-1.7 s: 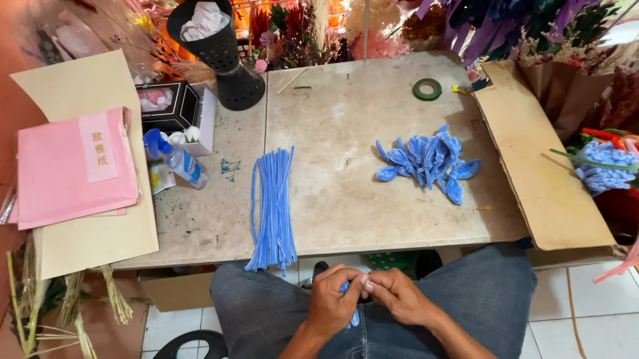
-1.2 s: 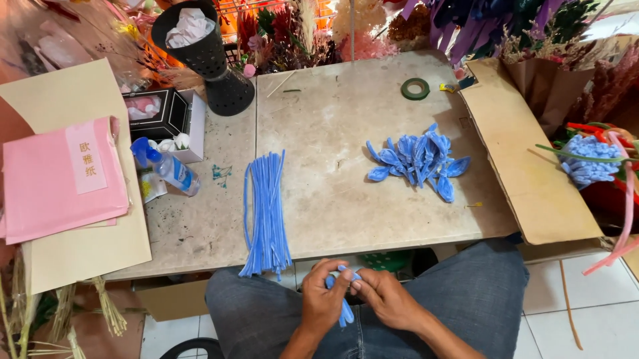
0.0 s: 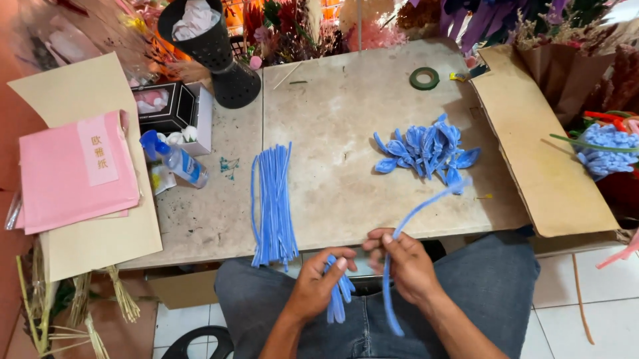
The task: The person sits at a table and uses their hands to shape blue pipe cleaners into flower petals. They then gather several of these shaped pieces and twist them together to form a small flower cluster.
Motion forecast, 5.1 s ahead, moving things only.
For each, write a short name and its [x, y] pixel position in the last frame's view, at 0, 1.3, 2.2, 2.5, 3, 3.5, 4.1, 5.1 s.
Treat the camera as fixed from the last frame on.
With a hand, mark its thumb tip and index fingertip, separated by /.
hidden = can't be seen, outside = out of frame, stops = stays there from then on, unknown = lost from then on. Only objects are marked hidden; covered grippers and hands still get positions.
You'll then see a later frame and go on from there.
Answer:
long blue pipe cleaner: [392, 239] [380, 254] [385, 265] [390, 258] [369, 252] [372, 248] [368, 256] [364, 262]
bunch of short blue pipe cleaners: [336, 289] [351, 269] [346, 295] [346, 284] [347, 273] [350, 281] [348, 285] [355, 283]
left hand: [346, 259]/[355, 254] [360, 264]/[365, 255] [364, 271]/[365, 278] [357, 262]/[360, 261] [353, 250]/[351, 248] [360, 263]/[371, 251] [358, 268]/[345, 282] [360, 238]/[348, 225]
right hand: [383, 237]/[371, 236] [361, 258]/[362, 265] [369, 263]/[367, 269] [370, 256]/[373, 269] [355, 255]/[365, 265] [377, 247]/[372, 257] [366, 255]/[367, 266] [361, 263]/[361, 273]

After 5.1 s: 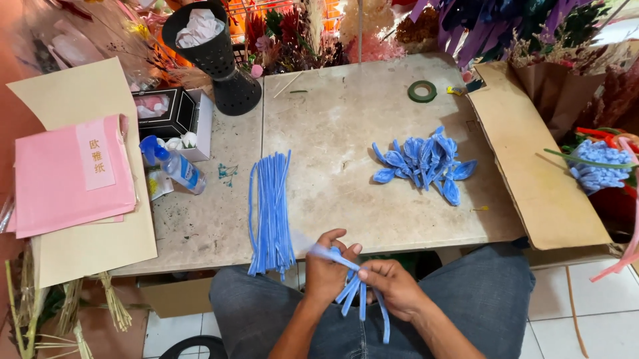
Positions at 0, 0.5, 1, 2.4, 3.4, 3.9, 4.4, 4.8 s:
long blue pipe cleaner: [361, 270] [369, 262] [372, 259] [365, 261] [373, 263] [378, 259] [374, 267] [372, 265]
bunch of short blue pipe cleaners: [352, 291] [354, 275] [359, 272] [353, 274] stops
left hand: [358, 246]/[346, 232] [347, 252]/[351, 247] [349, 255]/[351, 242] [348, 252]/[361, 258] [354, 264]/[343, 264] [352, 262]/[349, 258] [351, 258]/[335, 263] [343, 253]/[335, 232]
right hand: [359, 271]/[358, 281] [369, 265]/[361, 271] [374, 262]/[360, 269] [363, 265]/[358, 270] [370, 267]/[369, 275] [376, 263]/[372, 270] [372, 270]/[372, 280] [369, 269]/[362, 275]

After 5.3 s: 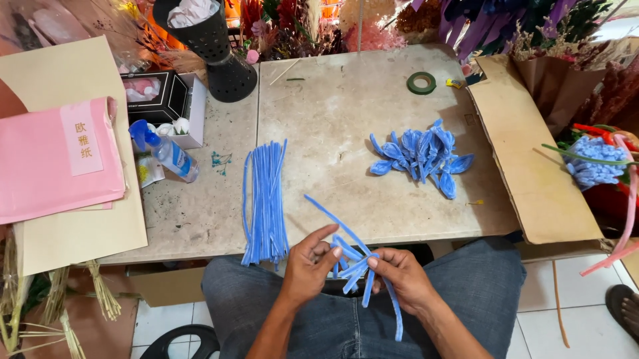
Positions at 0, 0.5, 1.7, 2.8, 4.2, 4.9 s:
long blue pipe cleaner: [371, 256] [368, 260] [361, 261] [366, 263] [351, 250] [358, 259]
left hand: [340, 249]/[338, 224] [343, 252]/[334, 250] [336, 248]/[351, 239] [339, 249]/[342, 246] [344, 253]/[346, 242] [355, 256]/[363, 251]
right hand: [368, 261]/[363, 266] [366, 264]/[364, 272] [358, 265]/[355, 274] [363, 268]/[359, 272] [351, 256]/[346, 260] [359, 265]/[356, 272]

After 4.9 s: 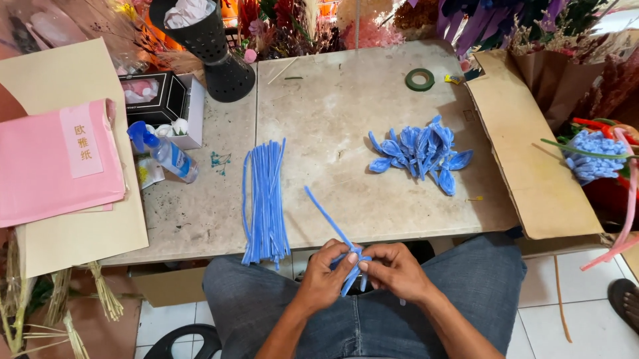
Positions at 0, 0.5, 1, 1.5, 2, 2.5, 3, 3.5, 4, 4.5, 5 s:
long blue pipe cleaner: [358, 256] [356, 258] [356, 264] [355, 268] [356, 266] [341, 265] [376, 291] [364, 277] [357, 257] [354, 261] [357, 263]
bunch of short blue pipe cleaners: [351, 273] [351, 273] [352, 278] [351, 286] [353, 284] [332, 282] [364, 302] [354, 293] [351, 282] stops
left hand: [355, 254]/[363, 249] [355, 261]/[355, 269] [355, 268]/[351, 279] [356, 269]/[336, 291] [361, 266]/[341, 285] [343, 262]/[345, 282] [379, 299]/[370, 315] [367, 277]/[362, 300] [354, 256]/[361, 274] stops
right hand: [359, 263]/[356, 270] [360, 260]/[361, 261] [359, 264]/[355, 263] [356, 268]/[355, 270] [362, 266]/[360, 268] [404, 263]/[403, 269] [369, 217]/[361, 220] [366, 224]/[353, 223] [366, 250]/[355, 253] [364, 257]/[357, 264] [368, 260]/[361, 270]

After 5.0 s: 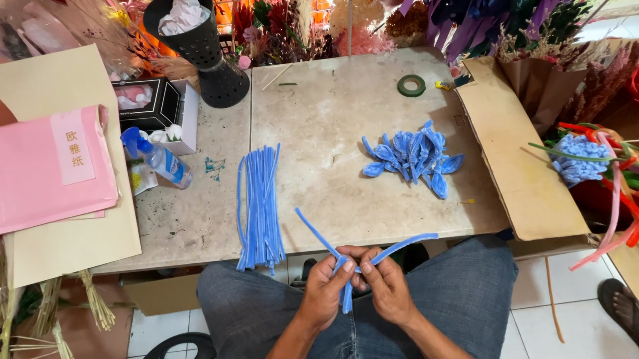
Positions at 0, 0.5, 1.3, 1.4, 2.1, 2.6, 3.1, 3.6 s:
long blue pipe cleaner: [352, 266] [353, 267] [364, 293] [364, 294] [362, 250] [366, 250] [369, 253] [353, 258]
bunch of short blue pipe cleaners: [346, 289] [345, 290] [353, 302] [353, 304] [354, 295] [355, 290] [353, 272] [336, 268]
left hand: [352, 262]/[355, 275] [353, 263]/[357, 277] [367, 306]/[356, 314] [368, 309]/[353, 315] [358, 262]/[356, 287] [358, 266]/[367, 263] [360, 266]/[364, 273] [347, 262]/[349, 271]
right hand: [363, 263]/[357, 273] [364, 260]/[361, 269] [354, 236]/[335, 244] [357, 235]/[348, 250] [357, 255]/[346, 256] [363, 248]/[351, 257] [370, 248]/[357, 252] [368, 259]/[358, 248]

